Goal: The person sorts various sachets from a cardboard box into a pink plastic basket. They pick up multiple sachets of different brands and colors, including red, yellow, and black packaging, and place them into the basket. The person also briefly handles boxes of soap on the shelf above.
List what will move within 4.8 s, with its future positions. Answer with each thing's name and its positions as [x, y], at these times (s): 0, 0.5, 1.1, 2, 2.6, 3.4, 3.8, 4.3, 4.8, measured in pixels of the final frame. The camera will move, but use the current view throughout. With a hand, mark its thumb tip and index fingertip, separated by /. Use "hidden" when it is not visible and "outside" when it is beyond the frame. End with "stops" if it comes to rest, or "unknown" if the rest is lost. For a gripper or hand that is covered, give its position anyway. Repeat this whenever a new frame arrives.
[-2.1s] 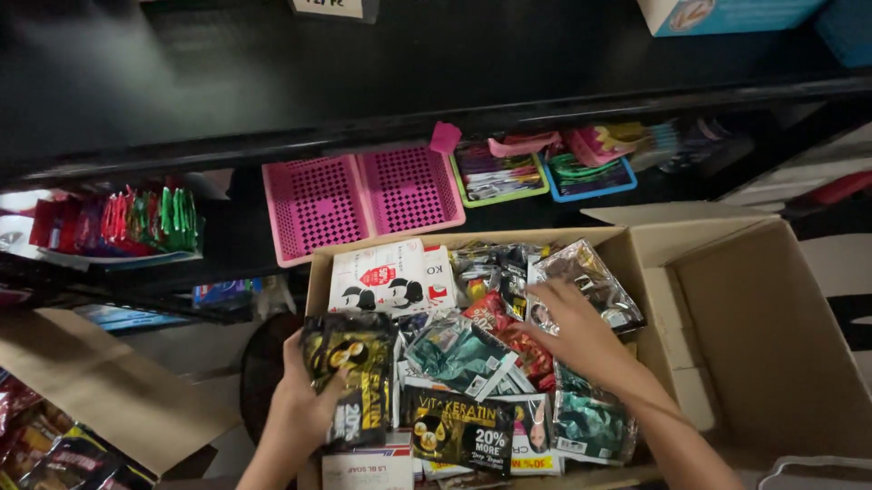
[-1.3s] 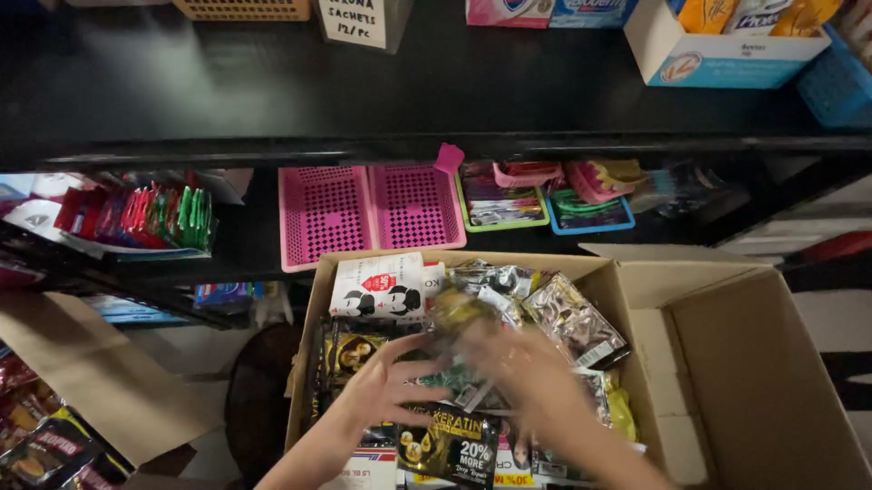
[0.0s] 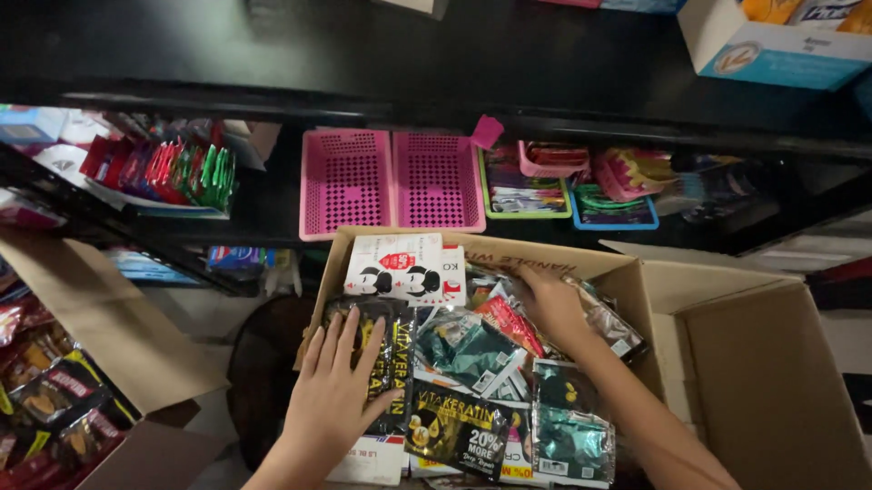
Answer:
black Vitakeratin sachet: [458, 429] [458, 429] [458, 429] [458, 429] [457, 423] [364, 351] stops
bunch of gold Vitakeratin sachets: hidden [517, 283] [393, 314] [414, 356] [292, 310] [252, 307] [401, 377] [377, 340] [360, 338]
gold Vitakeratin sachet: hidden hidden [513, 378] [400, 399] hidden hidden hidden hidden hidden
bunch of green Cream Silk sachets: [466, 351] [466, 351] [466, 351] [466, 351] [466, 351] [460, 337] [501, 343] [559, 387] [601, 378]
green Cream Silk sachet: [572, 425] [572, 425] [572, 425] [572, 425] [572, 425] [572, 425] [572, 425] [578, 433] [610, 421]
left hand: [398, 387]/[375, 319] [383, 315]/[432, 317] [369, 316]/[373, 279] [371, 351]/[414, 327] [264, 341]/[251, 303] [244, 350]/[225, 315] [374, 379]/[388, 357] [337, 360]/[333, 322] [326, 348]/[339, 318]
right hand: [518, 287]/[517, 268] [572, 340]/[570, 330] [554, 394]/[534, 378] [486, 388]/[454, 381] [468, 422]/[468, 379] [482, 377]/[501, 324] [537, 347]/[536, 331] [587, 432]/[610, 389] [632, 396]/[643, 382]

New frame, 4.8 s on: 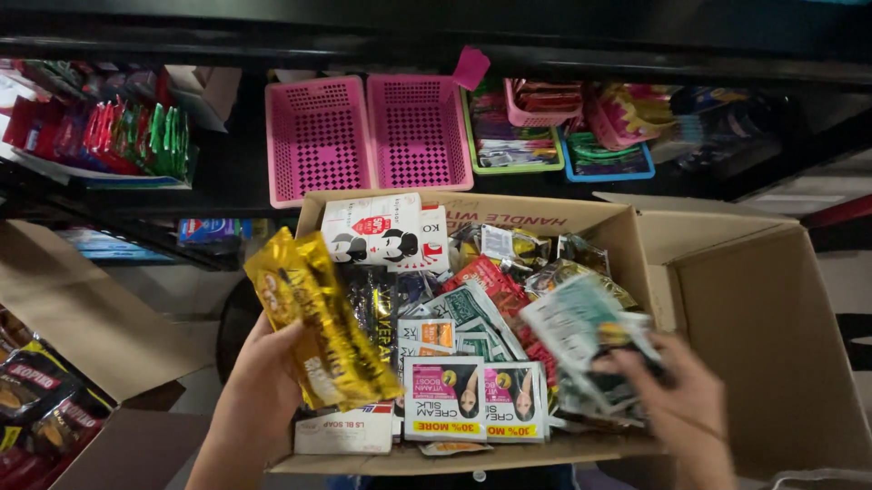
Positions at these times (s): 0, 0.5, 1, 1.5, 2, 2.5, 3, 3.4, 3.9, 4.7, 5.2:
bunch of gold Vitakeratin sachets: [320, 320] [427, 336] [511, 421] [511, 435] [487, 368] [474, 424] stops
bunch of green Cream Silk sachets: [589, 340] [717, 311] [693, 306] [645, 300] [639, 301] [651, 298] [646, 301] [688, 294] [563, 321] [844, 363] [763, 373]
green Cream Silk sachet: [597, 388] [640, 324] [624, 320] [614, 317] [604, 313] [595, 310] [593, 307] [619, 293] [661, 326] [744, 390] hidden
green Cream Silk sachet: [466, 313] [466, 313] [466, 313] [466, 313] [466, 313] [466, 313] [488, 339] [551, 249] [553, 298] outside hidden
pink Cream Silk twin sachet: [476, 400] [476, 400] [479, 385] [483, 394] [408, 399] stops
orange and white Cream Silk sachets: [607, 405] [607, 405] [607, 405] [607, 405] [607, 405] [607, 405] [607, 405] [607, 405] [607, 405] [608, 426] [570, 290]
left hand: [295, 328]/[309, 295] [425, 342]/[422, 296] [476, 428]/[502, 391] [473, 441]/[499, 413] [474, 351]/[483, 322] [483, 395]/[509, 358] [467, 318]/[495, 303] [489, 258]/[494, 241] [536, 308]/[547, 287] [581, 445]/[599, 397] [562, 310]/[558, 296]
right hand: [621, 355]/[632, 340] [735, 338]/[744, 322] [713, 333]/[725, 313] [665, 325]/[675, 306] [660, 322]/[665, 304] [671, 321]/[668, 306] [665, 325]/[665, 309] [696, 327]/[702, 315] [614, 349]/[606, 325] outside [828, 418]/[836, 412]

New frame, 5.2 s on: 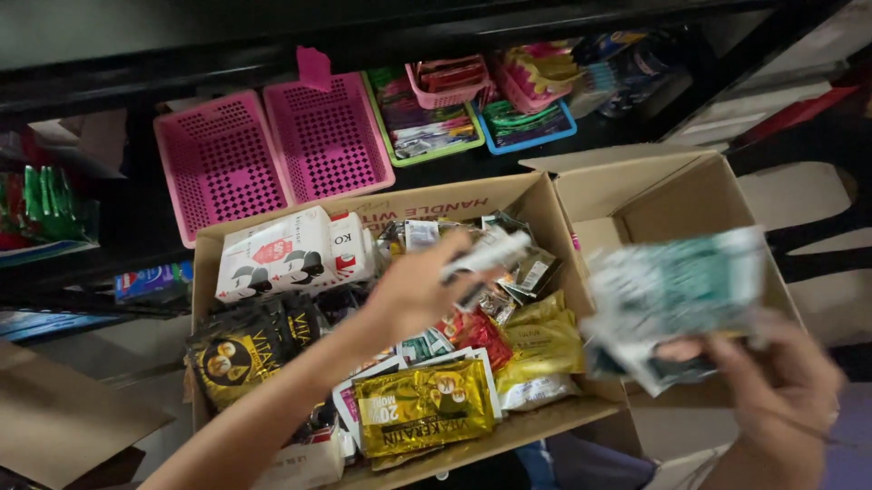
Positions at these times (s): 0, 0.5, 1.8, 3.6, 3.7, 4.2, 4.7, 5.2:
bunch of green Cream Silk sachets: [674, 302] [504, 406] [523, 390] stops
orange and white Cream Silk sachets: [488, 259] [360, 241] [306, 233] [392, 260] stops
bunch of red Vitakeratin sachets: [474, 335] [474, 335] [401, 299] [545, 202] [540, 203] [543, 206] [555, 197] [554, 190]
gold Vitakeratin sachet: hidden hidden hidden [456, 317] [456, 317] [475, 322] [411, 376] [411, 403]
left hand: [482, 280]/[479, 267] [358, 253]/[339, 246] [297, 243]/[293, 228] unknown
right hand: [736, 332]/[742, 325] [550, 416]/[530, 396] [434, 323]/[435, 294] [580, 191]/[572, 180] [577, 193]/[574, 191] [574, 196]/[564, 174] [590, 190]/[581, 170] [582, 196]/[581, 164]

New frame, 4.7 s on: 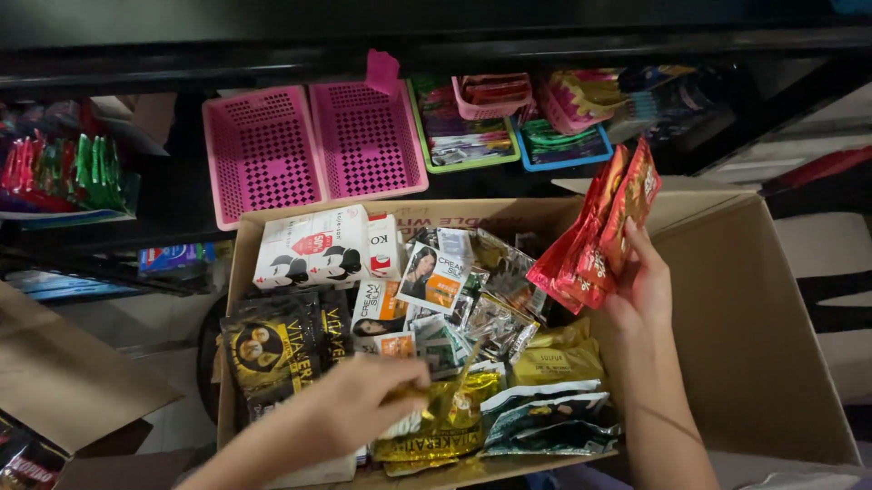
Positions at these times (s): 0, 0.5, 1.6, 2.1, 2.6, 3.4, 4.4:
bunch of red Vitakeratin sachets: [597, 231] [601, 224] [309, 249] [302, 250] [301, 252] [296, 248] [247, 234]
gold Vitakeratin sachet: [443, 395] [433, 420] [421, 425] stops
black Vitakeratin sachet: hidden hidden hidden hidden hidden [526, 247] [459, 284]
left hand: [423, 397]/[418, 388] [411, 402]/[402, 364] [300, 256]/[295, 237] [291, 257]/[280, 234] [288, 261]/[280, 239] [298, 256]/[290, 239] [246, 245]/[229, 224]
right hand: [632, 227]/[623, 207] [626, 233]/[626, 201] [446, 317]/[423, 289] [512, 352]/[482, 348] [466, 269]/[445, 241] [549, 265]/[540, 245] [466, 321]/[461, 270]

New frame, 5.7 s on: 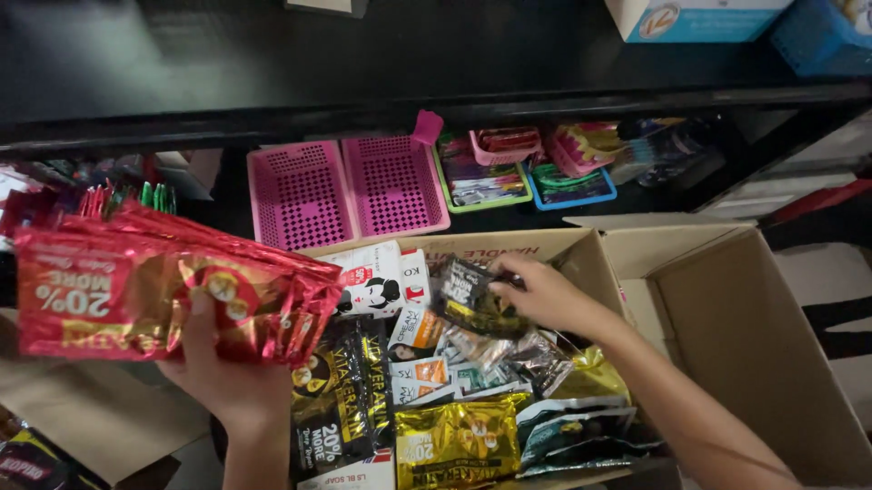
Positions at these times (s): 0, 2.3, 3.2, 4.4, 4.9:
bunch of red Vitakeratin sachets: [177, 290] [484, 327] [484, 327] [484, 327] [492, 310]
black Vitakeratin sachet: [477, 297] [337, 391] stops
gold Vitakeratin sachet: hidden hidden [520, 321] [450, 453] [450, 453]
orange and white Cream Silk sachet: hidden hidden [505, 275] [433, 261] [418, 264]
right hand: [488, 291]/[488, 281] [546, 288]/[554, 281] [550, 299]/[533, 279] [520, 405]/[494, 384] [492, 300]/[495, 281]

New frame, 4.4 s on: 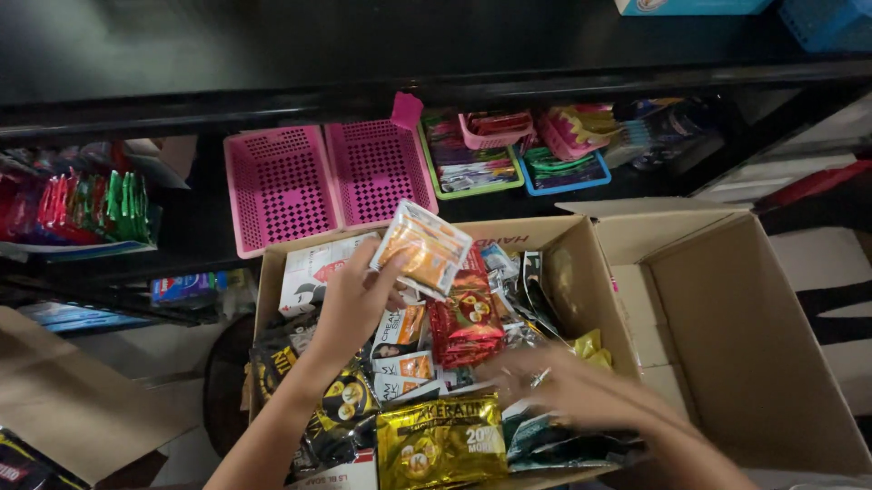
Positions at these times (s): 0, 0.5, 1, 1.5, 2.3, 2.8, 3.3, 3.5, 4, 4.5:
bunch of red Vitakeratin sachets: [466, 316] [480, 301] [526, 250] [374, 258] [366, 257] [352, 250] [374, 261] [380, 263] [306, 239] [241, 239]
orange and white Cream Silk sachet: [422, 250] [407, 254] [438, 286] [468, 317] stops
green Cream Silk sachet: hidden hidden hidden [534, 280] [518, 267] [429, 390] [408, 395] stops
black Vitakeratin sachet: hidden hidden hidden hidden hidden hidden [504, 296] [525, 293] [514, 303] [333, 391]
left hand: [401, 263]/[401, 258] [391, 256]/[389, 254] [466, 299]/[460, 251] [367, 251]/[365, 242] [357, 247]/[359, 231] [342, 236]/[353, 224] [369, 246]/[373, 234] [375, 248]/[380, 233] [299, 218]/[310, 200] [235, 235]/[230, 210]
right hand: [506, 397]/[481, 376] [482, 290]/[486, 271] [542, 255]/[548, 208] [523, 304]/[546, 284] [534, 269]/[533, 257] [473, 418]/[453, 385] [545, 306]/[535, 276] [537, 260]/[530, 265] [529, 276]/[531, 294] [417, 399]/[418, 369]

